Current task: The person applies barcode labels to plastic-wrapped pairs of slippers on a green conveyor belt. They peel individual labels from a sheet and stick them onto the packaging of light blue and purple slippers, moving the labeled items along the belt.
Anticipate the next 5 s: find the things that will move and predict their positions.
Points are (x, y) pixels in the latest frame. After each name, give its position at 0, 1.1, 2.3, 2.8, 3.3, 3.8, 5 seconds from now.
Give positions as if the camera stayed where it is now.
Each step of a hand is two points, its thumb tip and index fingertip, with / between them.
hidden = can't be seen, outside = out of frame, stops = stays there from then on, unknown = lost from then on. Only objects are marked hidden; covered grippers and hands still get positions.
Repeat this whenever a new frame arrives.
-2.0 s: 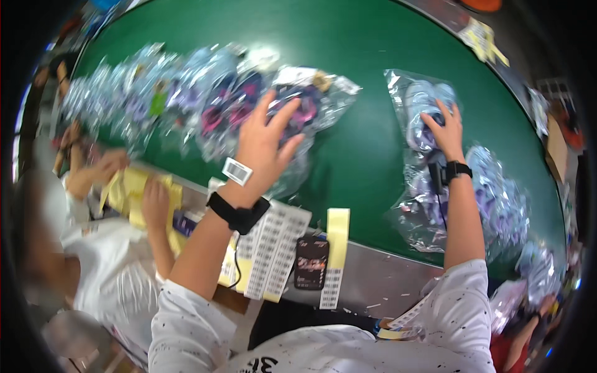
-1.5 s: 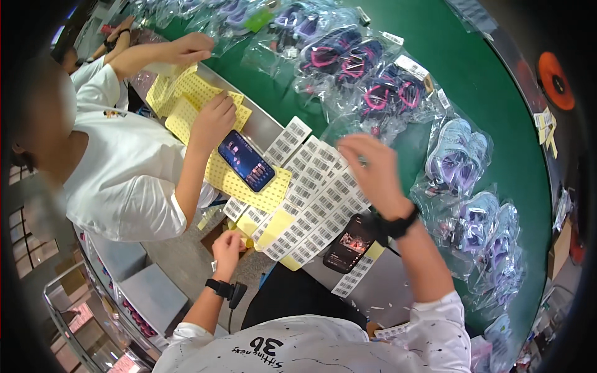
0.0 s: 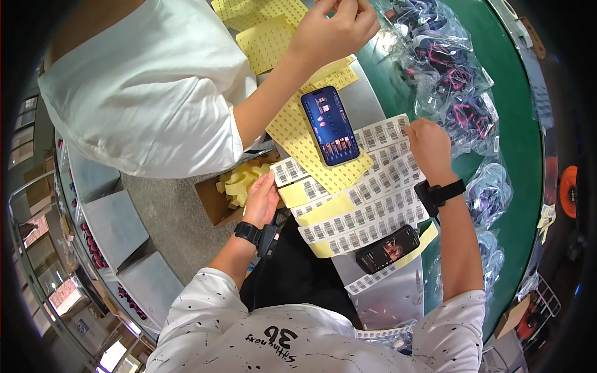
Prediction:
barcode label strip with yellow backing: (384, 155) (384, 154) (488, 117) (464, 269) (467, 278) (459, 266) (440, 230)
small white barcode label: hidden hidden hidden hidden (503, 280) (494, 268) (519, 173)
left hand: (269, 173)/(279, 171) (268, 175)/(278, 171) (262, 172)/(264, 172) (437, 232)/(455, 207) (482, 268)/(491, 256) (471, 261)/(478, 254) (464, 224)/(467, 197)
right hand: (408, 128)/(414, 134) (403, 128)/(409, 132) (523, 166)/(520, 167) (489, 263)/(506, 235) (486, 273)/(493, 265) (479, 268)/(487, 269) (505, 163)/(503, 164)

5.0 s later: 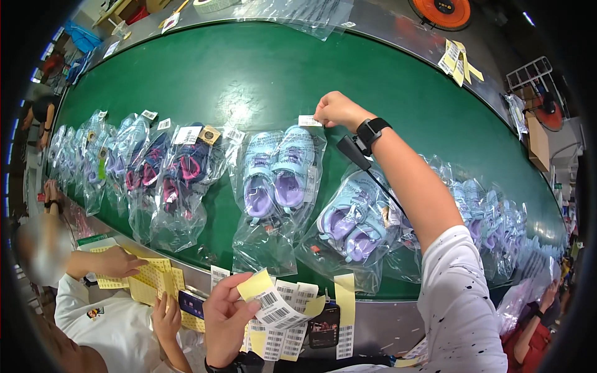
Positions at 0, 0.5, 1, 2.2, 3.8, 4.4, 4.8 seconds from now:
barcode label strip with yellow backing: (275, 304) (280, 307) (279, 317) (349, 292) (345, 290) (353, 290) (359, 291)
bagged pair of light blue slippers: (354, 216) (354, 216) (334, 200) (326, 196) stops
small white barcode label: hidden hidden hidden (349, 278) (367, 151) (373, 153) (367, 153)
left hand: (257, 303)/(246, 274) (261, 309)/(241, 273) (258, 323)/(251, 300) (340, 280)/(335, 261) (332, 287)/(317, 262) (341, 285)/(327, 262) (346, 286)/(333, 262)
right hand: (315, 116)/(317, 118) (344, 124)/(352, 101) (328, 229)/(336, 201) (361, 268)/(364, 264) (359, 145)/(362, 143) (362, 144)/(364, 142) (357, 146)/(360, 145)

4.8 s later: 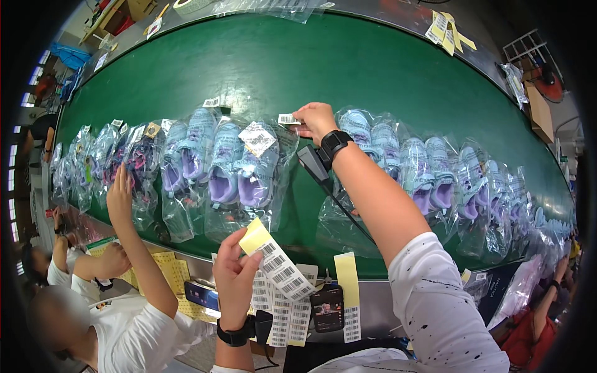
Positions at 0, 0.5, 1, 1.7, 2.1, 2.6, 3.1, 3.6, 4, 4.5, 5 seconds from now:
barcode label strip with yellow backing: (276, 263) (277, 264) (309, 267) (338, 265) (321, 260) (325, 263) (324, 268) (375, 262) (411, 265) (412, 262) (368, 266)
bagged pair of light blue slippers: (372, 145) (372, 145) (326, 167) (323, 173) stops
bagged pair of light blue slippers: (427, 173) (427, 173) (427, 173) (427, 173) (427, 173) (427, 173) (427, 173) (377, 168) (385, 169) stops
small white barcode label: hidden hidden hidden (400, 267) (399, 111) (368, 136) (381, 140) stops
small white barcode label: hidden hidden hidden hidden hidden hidden hidden hidden (401, 251) (403, 252) (425, 110)
left hand: (259, 256)/(246, 231) (262, 261)/(248, 236) (291, 261)/(285, 243) (331, 257)/(317, 231) (309, 260)/(290, 234) (310, 261)/(294, 234) (312, 269)/(290, 240) (368, 263)/(359, 240) (402, 256)/(401, 240) (406, 257)/(398, 231) (362, 268)/(346, 243)
right hand: (293, 115)/(296, 114) (312, 113)/(332, 85) (333, 194)/(336, 168) (370, 250)/(373, 251) (375, 131)/(384, 113) (362, 129)/(364, 129) (420, 143)/(429, 120) (419, 150)/(423, 141) (422, 252)/(421, 240) (428, 250)/(433, 248) (409, 129)/(417, 113)

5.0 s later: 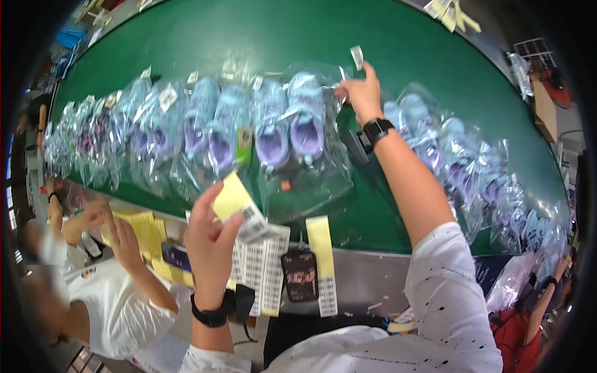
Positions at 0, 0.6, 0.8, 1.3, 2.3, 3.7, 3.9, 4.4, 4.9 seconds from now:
barcode label strip with yellow backing: (245, 214) (252, 206) (259, 204) (270, 211) (295, 241) (353, 231) (365, 207) (400, 221) (402, 221)
narrow half-used barcode strip: (324, 266) (324, 266) (324, 266) (324, 266) (347, 255) (346, 283) stops
bagged pair of light blue slippers: (417, 129) (417, 129) (417, 129) (417, 129) (417, 129) (358, 139) (363, 139) (392, 142) (392, 142)
small white barcode label: (357, 57) (361, 65) (367, 48) (337, 76) (350, 80) stops
left hand: (237, 216)/(220, 186) (245, 205)/(229, 177) (254, 201)/(238, 174) (262, 211)/(248, 182) (288, 242)/(272, 211) (347, 231)/(326, 194) (359, 214)/(352, 187) (392, 209)/(392, 196) (401, 220)/(392, 190)
right hand: (342, 80)/(358, 65) (372, 70)/(368, 71) (376, 55)/(373, 56) (340, 75)/(345, 76) (361, 290)/(361, 270) (403, 98)/(397, 99) (422, 105)/(420, 104) (415, 202)/(416, 190) (416, 211)/(425, 207)

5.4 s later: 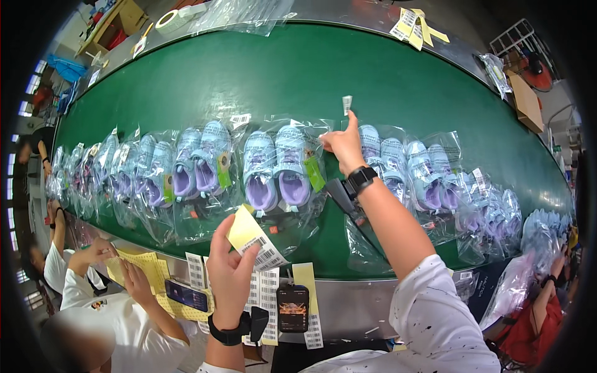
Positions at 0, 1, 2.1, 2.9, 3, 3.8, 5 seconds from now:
barcode label strip with yellow backing: (255, 242) (266, 245) (349, 261) (335, 250) (335, 250) (341, 263) (414, 259)
bagged pair of light blue slippers: (432, 174) (432, 174) (432, 174) (432, 174) (432, 174) (426, 175) (395, 176)
small white barcode label: (347, 104) (335, 124) (313, 118) stops
small white barcode label: hidden hidden (352, 252) (374, 141) (375, 142) (377, 144) hidden
left hand: (256, 246)/(235, 215) (265, 250)/(243, 219) (336, 255)/(331, 235) (324, 253)/(306, 223) (324, 254)/(307, 224) (332, 268)/(309, 236) (408, 255)/(402, 229)
right hand: (322, 133)/(350, 114) (343, 121)/(346, 112) (361, 248)/(364, 242) (376, 143)/(374, 144) (376, 143)/(375, 144) (421, 167)/(429, 146) (432, 247)/(438, 245)

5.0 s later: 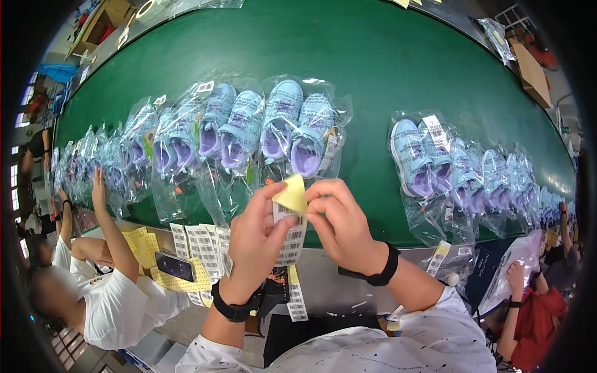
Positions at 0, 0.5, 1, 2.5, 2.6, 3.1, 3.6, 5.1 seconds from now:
barcode label strip with yellow backing: (289, 224) (225, 211) (241, 218) (312, 237) (332, 243) (389, 247) (373, 225) (359, 222)
bagged pair of light blue slippers: (422, 157) (422, 157) (422, 157) (410, 157) (390, 150) (373, 148) stops
small white barcode label: (287, 208) (375, 74) (361, 90) (367, 99) stops
small white barcode label: hidden hidden hidden hidden hidden (386, 227) (427, 111) (418, 112)
left hand: (289, 219)/(280, 186) (211, 204)/(188, 179) (221, 216)/(202, 189) (303, 234)/(295, 211) (325, 233)/(319, 212) (380, 228)/(378, 213) (363, 223)/(347, 190) (346, 224)/(311, 190)
right hand: (314, 209)/(319, 207) (361, 104)/(377, 85) (373, 91)/(374, 91) (419, 169)/(428, 150) (401, 167)/(411, 145) (402, 221)/(406, 214) (426, 131)/(440, 116) (471, 147)/(474, 131)

